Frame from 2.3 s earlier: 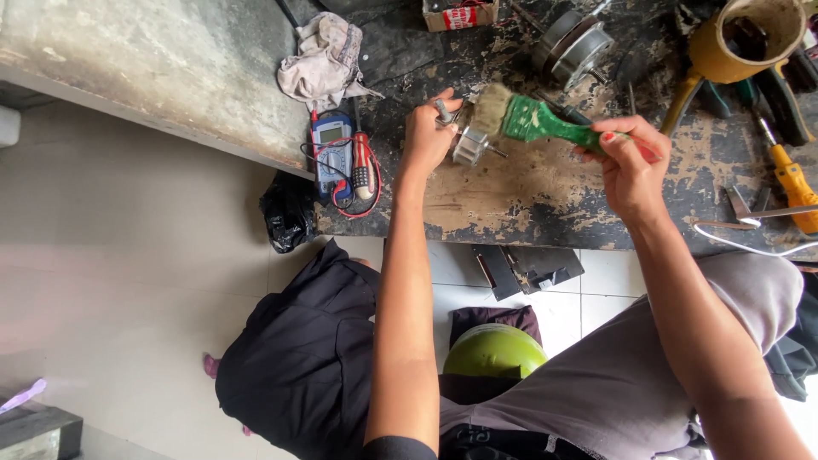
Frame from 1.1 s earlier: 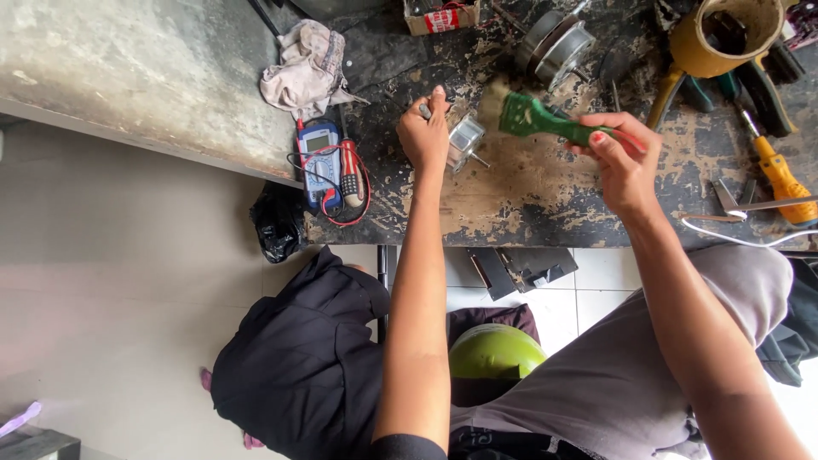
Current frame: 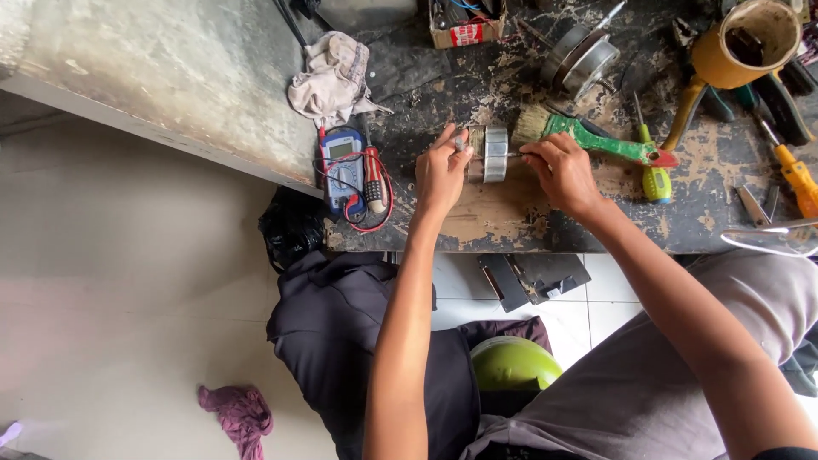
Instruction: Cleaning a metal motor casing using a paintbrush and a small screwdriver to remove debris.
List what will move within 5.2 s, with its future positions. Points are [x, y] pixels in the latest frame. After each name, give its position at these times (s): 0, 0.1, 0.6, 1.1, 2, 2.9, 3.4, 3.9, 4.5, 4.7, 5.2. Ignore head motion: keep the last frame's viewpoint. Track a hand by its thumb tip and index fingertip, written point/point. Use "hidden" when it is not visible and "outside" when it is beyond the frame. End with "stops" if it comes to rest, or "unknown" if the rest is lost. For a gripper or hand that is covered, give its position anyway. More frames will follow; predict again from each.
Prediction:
silver metal motor with shaft: [489, 153] [490, 155] [500, 162] [507, 150] stops
left hand: [470, 151]/[468, 131] [473, 150]/[470, 132] [477, 144]/[479, 137] [490, 110]/[487, 115] [494, 104]/[496, 113] [495, 95]/[502, 111] [497, 96]/[502, 113] [498, 98]/[504, 113] [496, 101]/[501, 118] [496, 102]/[499, 122] [495, 104]/[496, 123]
right hand: [525, 156]/[524, 150] [521, 158]/[524, 152] [539, 149]/[550, 164] [539, 154]/[541, 150] [535, 153]/[537, 152] [550, 138]/[557, 165] [545, 142]/[543, 162] [543, 147]/[543, 146] [541, 150]/[542, 155] [541, 152]/[542, 161] [541, 153]/[538, 154]

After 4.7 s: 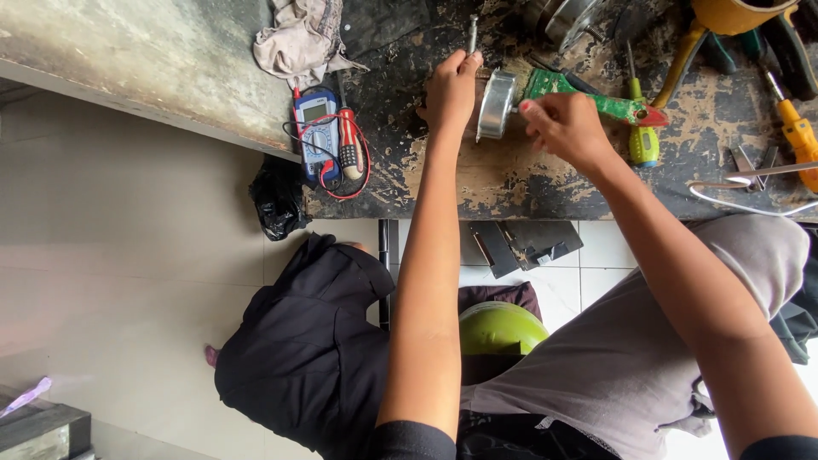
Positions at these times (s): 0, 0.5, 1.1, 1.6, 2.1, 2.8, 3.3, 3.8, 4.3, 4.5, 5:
right hand: [524, 109]/[526, 119] [523, 109]/[520, 111] [522, 108]/[524, 112] [518, 112]/[518, 127] [522, 108]/[516, 129] [519, 112]/[514, 134] [515, 120]/[518, 116] [514, 117]/[521, 120] [516, 113]/[516, 137] [515, 120]/[526, 118] [516, 118]/[520, 136]

